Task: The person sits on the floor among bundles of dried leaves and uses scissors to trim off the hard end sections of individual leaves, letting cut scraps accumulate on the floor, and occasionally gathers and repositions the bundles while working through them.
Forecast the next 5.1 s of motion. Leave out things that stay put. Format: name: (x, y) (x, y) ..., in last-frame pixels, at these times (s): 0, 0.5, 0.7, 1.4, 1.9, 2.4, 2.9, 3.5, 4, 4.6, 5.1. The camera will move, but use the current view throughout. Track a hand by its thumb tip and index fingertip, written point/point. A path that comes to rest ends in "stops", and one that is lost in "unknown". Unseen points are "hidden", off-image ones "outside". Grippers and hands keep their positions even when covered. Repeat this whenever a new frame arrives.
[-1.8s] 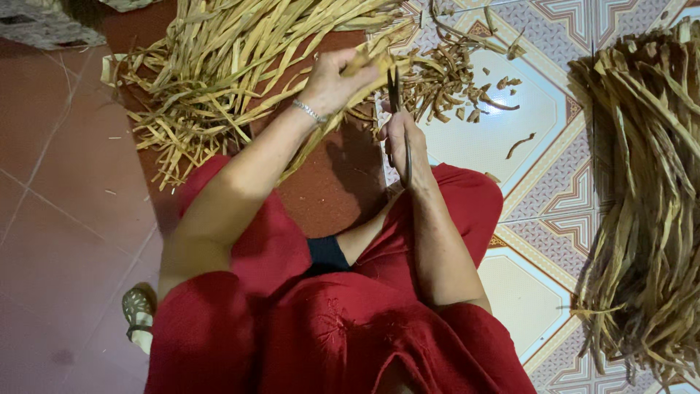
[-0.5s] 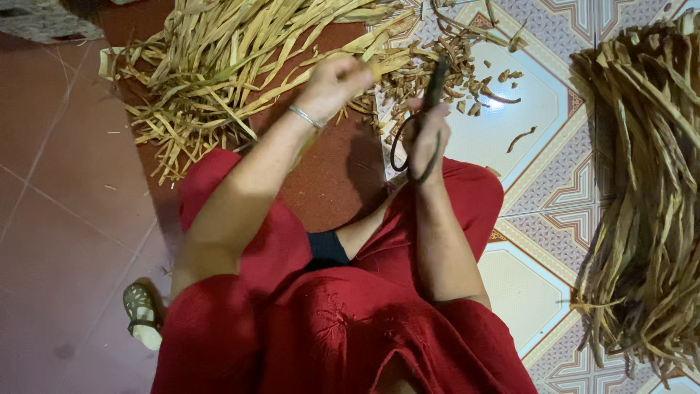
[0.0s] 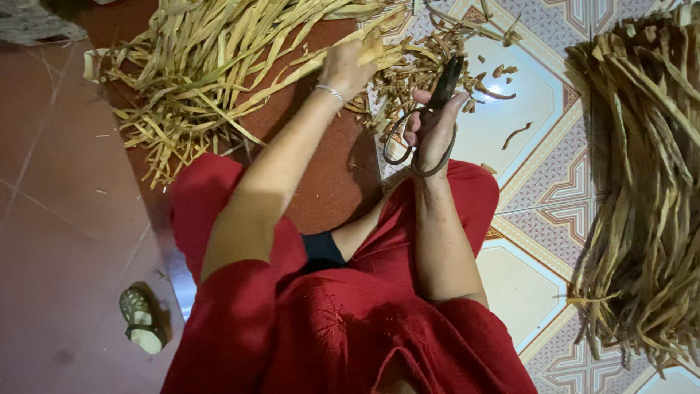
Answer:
large black scissors: (431, 114) (430, 109) (408, 112) (392, 126) (391, 123) (422, 118) (424, 112) (418, 106) (393, 114) (396, 117) (397, 120)
handful of dried leaf strips: (334, 96) (352, 87) (342, 108) (337, 125) (337, 128) (309, 121) (320, 98) (338, 85) (326, 122) (333, 125) (336, 127)
left hand: (383, 60)/(372, 50) (399, 58)/(391, 36) (391, 56)/(387, 40) (375, 87)/(373, 81) (379, 93)/(380, 90) (344, 60)/(338, 54) (356, 44)/(345, 32) (385, 27)/(369, 32) (382, 75)/(380, 72) (386, 83)/(388, 78) (389, 92)/(387, 90)
right hand: (468, 97)/(418, 100) (457, 95)/(412, 103) (414, 95)/(390, 98) (390, 123)/(381, 111) (392, 120)/(376, 117) (454, 107)/(408, 114) (457, 92)/(408, 99) (439, 86)/(398, 97) (394, 110)/(379, 109) (396, 114)/(384, 123) (407, 112)/(380, 124)

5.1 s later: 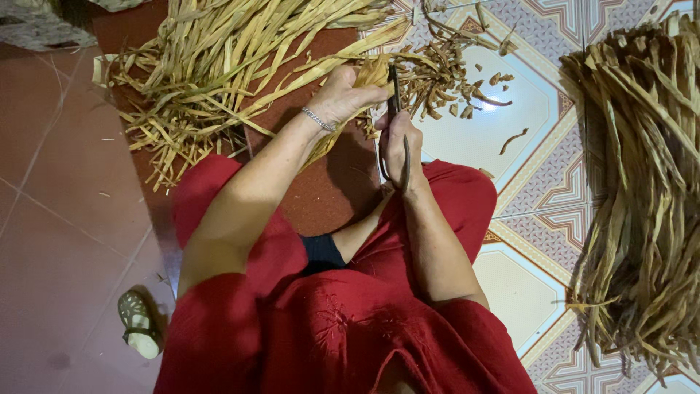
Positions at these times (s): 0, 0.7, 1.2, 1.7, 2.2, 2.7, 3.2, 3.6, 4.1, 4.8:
large black scissors: (396, 120) (397, 118) (424, 117) (418, 111) (426, 113) (427, 117) (430, 113) (419, 115) (410, 117) (388, 129)
handful of dried leaf strips: (337, 127) (335, 132) (281, 109) (286, 101) (297, 116) (286, 126) (321, 140) (345, 140) (346, 135) (332, 133)
left hand: (388, 94)/(386, 92) (384, 106)/(380, 101) (325, 47)/(308, 32) (329, 56)/(327, 45) (335, 90)/(331, 90) (323, 89)/(316, 91) (366, 108)/(353, 107) (383, 101)/(381, 99) (380, 107)/(376, 97) (371, 93)/(371, 82)
right hand: (405, 113)/(380, 125) (410, 112)/(381, 125) (418, 96)/(406, 99) (407, 92)/(405, 105) (418, 95)/(412, 101) (420, 97)/(414, 102) (404, 107)/(419, 98) (389, 116)/(403, 98) (383, 114)/(395, 102) (380, 124)/(383, 100)

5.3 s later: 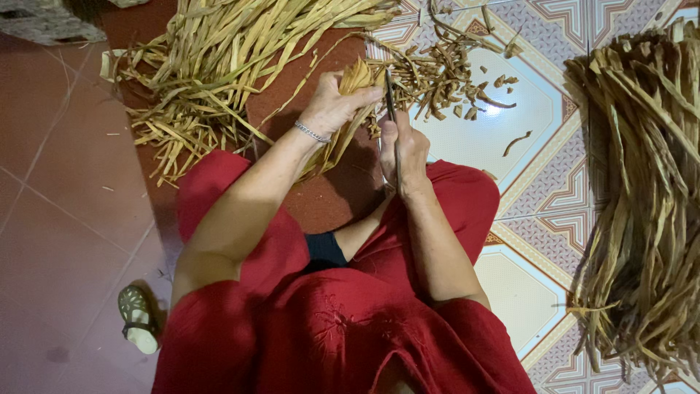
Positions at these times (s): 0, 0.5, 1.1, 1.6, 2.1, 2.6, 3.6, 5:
large black scissors: (393, 123) (393, 124) (406, 116) (411, 121) (409, 121) (408, 124) (527, 237) (397, 176)
handful of dried leaf strips: (342, 131) (342, 131) (344, 134) (351, 146) (354, 142) (354, 146) (396, 181) hidden
left hand: (379, 93)/(377, 88) (379, 93)/(376, 88) (382, 101)/(379, 97) (387, 113)/(386, 86) (396, 99)/(389, 78) (371, 84)/(393, 73) (314, 142)/(332, 138) (229, 92)/(236, 83)
right hand: (388, 120)/(388, 118) (389, 121)/(390, 103) (413, 105)/(389, 116) (389, 116)/(393, 114) (387, 117)/(390, 118) (377, 121)/(386, 115) (532, 217)/(526, 212) (374, 187)/(400, 152)

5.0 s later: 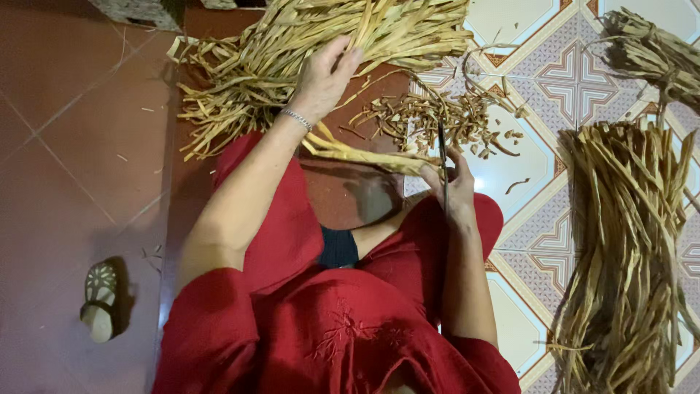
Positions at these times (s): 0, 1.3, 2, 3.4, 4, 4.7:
large black scissors: (443, 164) (440, 86) (474, 86) (459, 107) (469, 109) (450, 107)
small bunch of dried leaf strips: (328, 120) (375, 76) (399, 84) (369, 63) stops
left hand: (359, 52)/(358, 51) (390, 71)/(396, 58) (395, 84)/(403, 71) (377, 51)/(378, 40) (373, 40)/(375, 32) (368, 41)/(371, 44)
right hand: (423, 169)/(447, 147) (434, 81)/(438, 71) (498, 77)/(458, 74) (476, 92)/(442, 102) (490, 92)/(449, 109) (474, 89)/(431, 103)

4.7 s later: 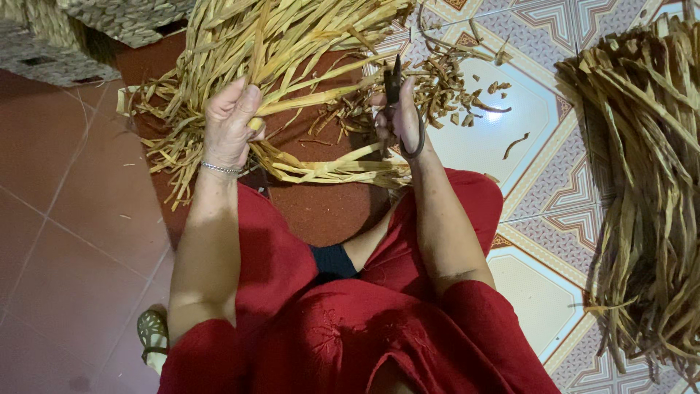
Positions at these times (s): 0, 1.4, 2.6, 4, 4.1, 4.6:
large black scissors: (396, 106) (334, 143) (447, 129) outside outside outside
small bunch of dried leaf strips: (271, 109) (316, 156) (297, 140) outside outside outside
left hand: (254, 89)/(263, 88) (313, 155)/(309, 109) (264, 139)/(268, 117) (660, 118)/outside (609, 130)/(654, 92) (409, 136)/(409, 124)
right hand: (416, 80)/(374, 105) (307, 144)/(308, 141) (422, 98)/(418, 104) outside outside outside

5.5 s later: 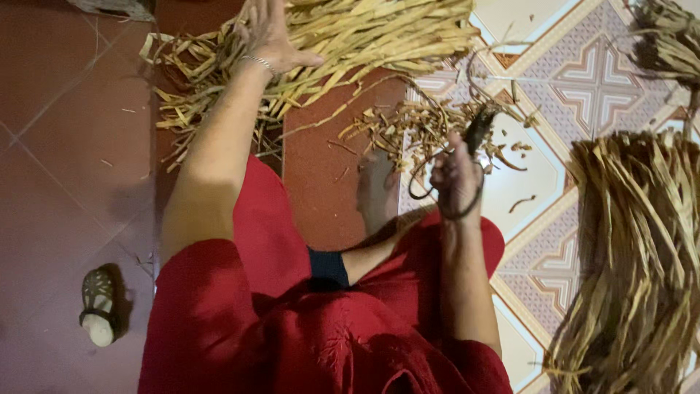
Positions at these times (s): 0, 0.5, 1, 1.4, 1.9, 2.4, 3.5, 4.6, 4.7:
large black scissors: (464, 156) (443, 119) (433, 130) (440, 151) (416, 188) (444, 169) (467, 139) (431, 158) (431, 161)
large bundle of pale yellow dried leaves: (317, 49) (328, 28) (343, 38) (331, 36) (324, 115) (329, 117) (361, 101) stops
left hand: (322, 63)/outside (345, 10)/outside (320, 60)/outside (294, 47)/outside (321, 159)/(315, 122) (340, 151)/(334, 135) (402, 85)/(404, 71) (421, 128)/(423, 121) (421, 125)/(422, 119)
right hand: (464, 146)/(450, 143) (436, 110)/(434, 111) (422, 119)/(424, 125) (432, 131)/(436, 141) (412, 118)/(410, 117) (457, 131)/(435, 127) (476, 134)/(455, 123) (437, 156)/(424, 138) (433, 157)/(425, 139)

